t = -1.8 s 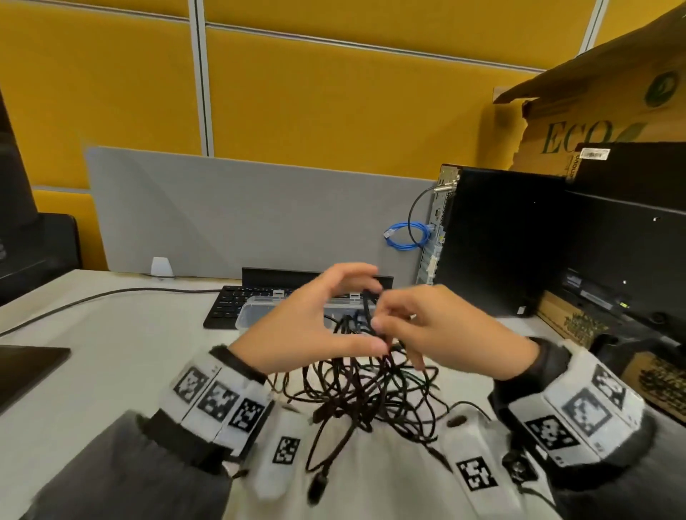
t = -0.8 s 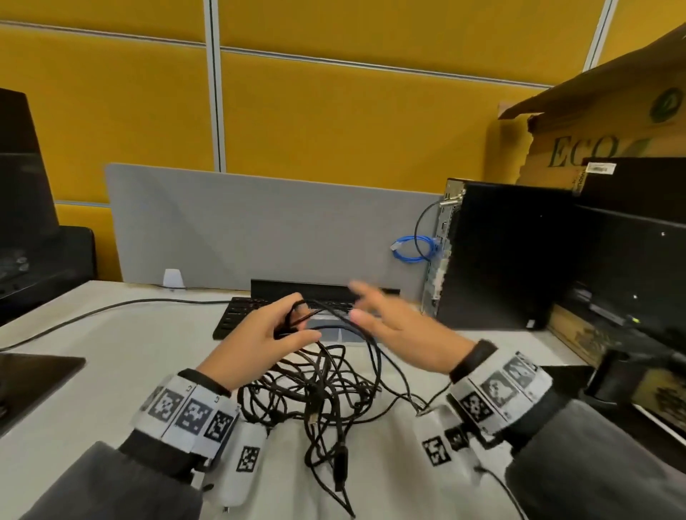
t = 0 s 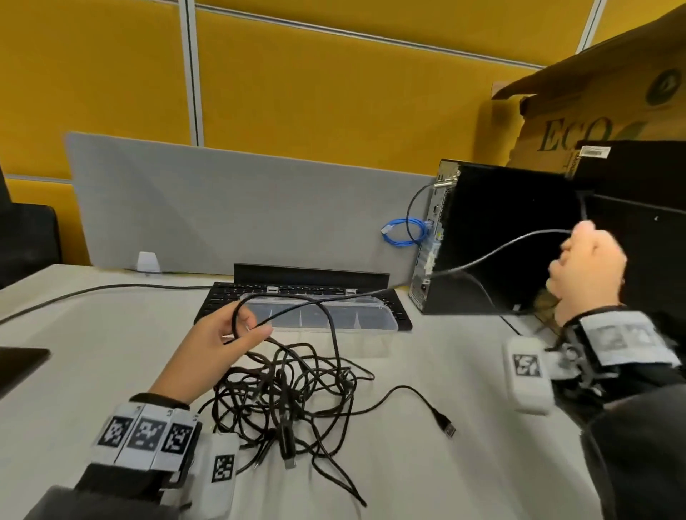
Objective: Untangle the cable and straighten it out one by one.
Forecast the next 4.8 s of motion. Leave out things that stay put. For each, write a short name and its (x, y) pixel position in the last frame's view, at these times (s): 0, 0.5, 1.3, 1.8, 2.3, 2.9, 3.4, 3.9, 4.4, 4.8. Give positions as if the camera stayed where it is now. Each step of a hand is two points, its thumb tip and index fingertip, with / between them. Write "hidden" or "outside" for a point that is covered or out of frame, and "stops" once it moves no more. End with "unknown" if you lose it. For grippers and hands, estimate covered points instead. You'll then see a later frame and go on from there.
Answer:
tangled bundle of black cables: (285, 395) (293, 391) (291, 397) (289, 399) (292, 401) (293, 396) (320, 391) (317, 391) (309, 390) (327, 392)
left hand: (274, 324)/(256, 329) (273, 323)/(276, 332) (264, 324)/(254, 338) (262, 324)/(262, 335) (260, 324)/(266, 337) (255, 325)/(265, 337) (287, 342)/(290, 319) (276, 325)/(293, 334) (273, 309)/(289, 325) (301, 377)/(308, 358)
right hand: (583, 221)/(568, 241) (338, 334)/(326, 336) (466, 307)/(477, 283) (502, 365)/(528, 348) (471, 378)/(476, 383) (423, 359)/(405, 331) (411, 290)/(395, 314) (442, 289)/(442, 262) (330, 351)/(337, 359) (452, 213)/(435, 244)

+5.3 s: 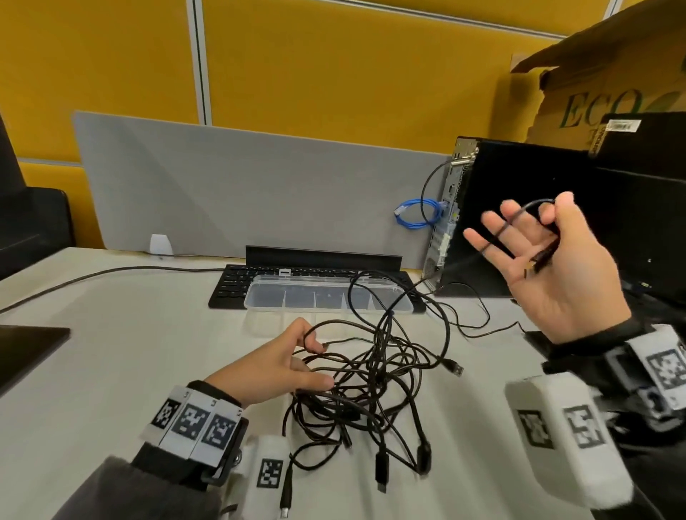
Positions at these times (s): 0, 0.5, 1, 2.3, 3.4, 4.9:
tangled bundle of black cables: (364, 377) (361, 377) (363, 392) (340, 394) (404, 387) (394, 377)
left hand: (335, 377)/(316, 347) (332, 354)/(349, 333) (302, 338)/(310, 328) (301, 309)/(312, 303) (422, 290)/(409, 276) (297, 277)/(309, 289)
right hand: (563, 194)/(545, 218) (435, 255)/(440, 295) (397, 391)/(399, 369) (340, 327)/(312, 294) (400, 288)/(402, 302) (455, 376)/(468, 398)

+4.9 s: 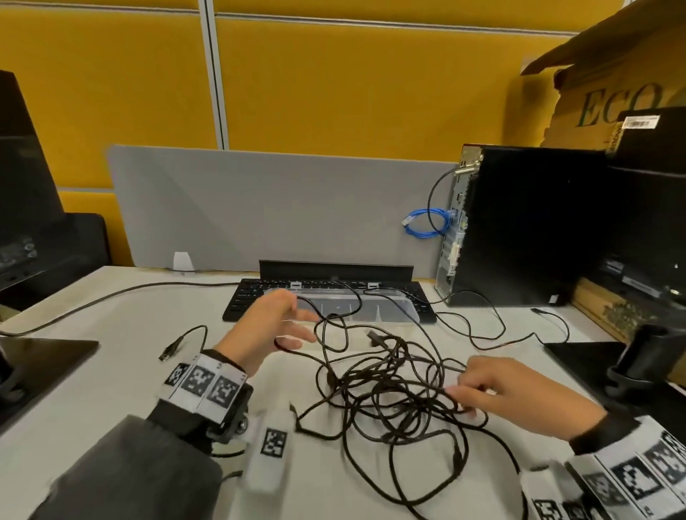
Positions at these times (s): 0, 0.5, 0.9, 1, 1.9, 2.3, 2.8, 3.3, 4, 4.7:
tangled bundle of black cables: (388, 391) (367, 378) (368, 382) (363, 381) (353, 372) (353, 370) (352, 374) (351, 371) (356, 369) (356, 361)
thin black cable: (488, 327) (488, 327) (488, 327) (488, 327) (488, 327) (488, 327) (488, 327) (488, 327) (488, 327) (506, 346)
left hand: (295, 291)/(307, 303) (319, 298)/(301, 298) (285, 274)/(288, 276) (315, 279)/(294, 252) (297, 298)/(309, 300) (312, 308)/(317, 312) (288, 306)/(300, 312) (305, 305)/(324, 307) (303, 292)/(306, 266) (365, 378)/(372, 341)
right hand: (448, 391)/(466, 414) (363, 317)/(353, 295) (359, 310)/(363, 320) (348, 310)/(350, 315) (387, 275)/(393, 238) (397, 242)/(388, 273) (546, 219)/(542, 212) (368, 270)/(373, 295) (500, 287)/(506, 248) (448, 296)/(462, 321)

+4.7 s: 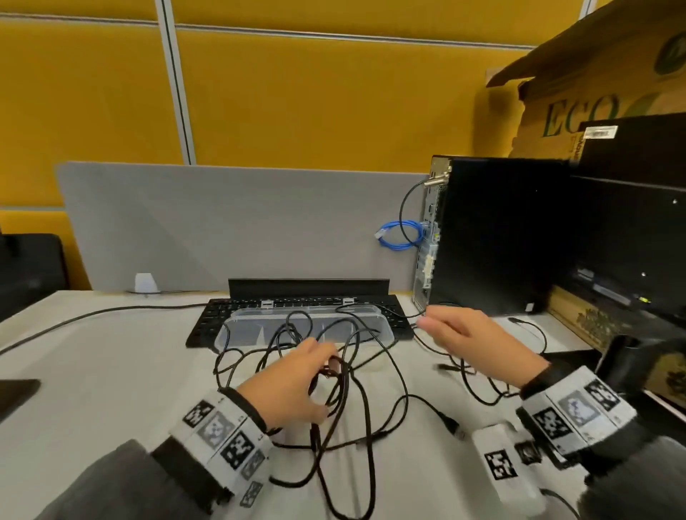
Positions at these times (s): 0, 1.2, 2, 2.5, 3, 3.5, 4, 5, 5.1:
tangled bundle of black cables: (322, 391) (264, 385) (233, 391) (209, 383) (186, 381) (183, 384) (188, 379) (183, 387) (182, 386)
thin black cable: (477, 370) (435, 351) (435, 351) (432, 391) (449, 388) (461, 356) stops
left hand: (333, 408)/(341, 367) (257, 329)/(258, 339) (235, 326)/(234, 334) (202, 319)/(202, 328) (167, 318)/(160, 331) (175, 314)/(170, 330) (184, 314)/(191, 322) (195, 329)/(185, 325) (190, 327)/(181, 324)
right hand: (417, 316)/(433, 342) (317, 298)/(309, 325) (380, 312)/(367, 268) (425, 373)/(428, 374) (444, 351)/(438, 335) (372, 372)/(353, 344) (275, 352)/(287, 305) (390, 142)/(395, 108) (410, 166)/(404, 152)

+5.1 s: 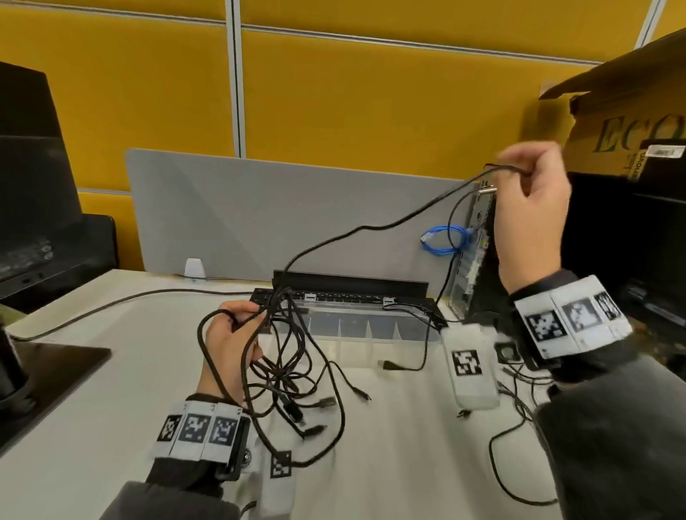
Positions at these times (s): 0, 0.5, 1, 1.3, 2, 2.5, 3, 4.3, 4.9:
tangled bundle of black cables: (279, 362) (287, 364) (287, 356) (284, 368) (287, 362) (327, 367) (330, 361) (334, 350) (354, 353)
left hand: (260, 311)/(255, 307) (278, 309)/(268, 302) (245, 303)/(240, 303) (261, 309)/(247, 299) (271, 315)/(263, 298) (305, 315)/(304, 330) (293, 304)/(311, 321) (325, 325)/(336, 333) (343, 334)/(359, 354)
right hand: (500, 174)/(500, 160) (319, 381)/(314, 318) (532, 220)/(517, 238) (434, 282)/(436, 260) (301, 293)/(309, 312) (415, 217)/(395, 237) (352, 330)/(348, 340) (363, 338)/(374, 312) (392, 298)/(386, 305)

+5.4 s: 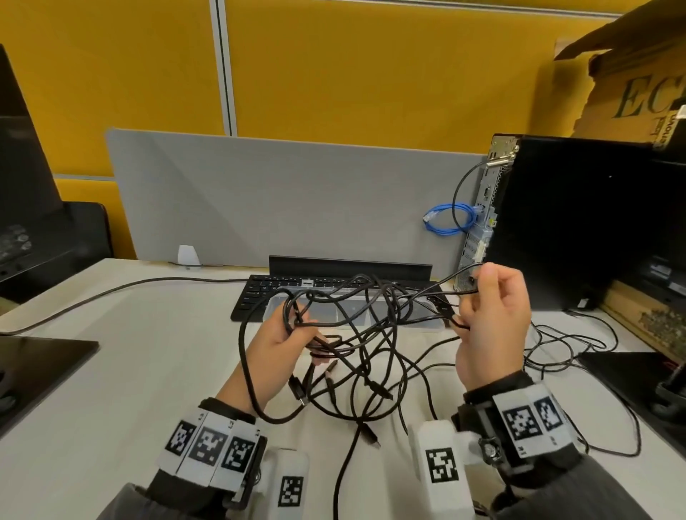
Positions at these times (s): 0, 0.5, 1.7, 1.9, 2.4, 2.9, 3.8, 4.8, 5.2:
tangled bundle of black cables: (348, 343) (327, 343) (314, 353) (315, 353) (323, 352) (319, 372) (308, 345) (292, 337) (290, 335)
left hand: (316, 321)/(317, 329) (303, 310)/(309, 316) (273, 313)/(279, 308) (282, 303)/(292, 311) (281, 291)/(300, 321) (309, 302)/(336, 299) (288, 287)/(310, 283) (289, 295)/(295, 274) (307, 303)/(318, 280)
right hand: (487, 266)/(475, 272) (392, 308)/(383, 262) (405, 298)/(409, 276) (340, 332)/(346, 341) (440, 200)/(435, 236) (299, 294)/(276, 312) (347, 305)/(353, 282) (401, 424)/(429, 449) (326, 328)/(332, 313)

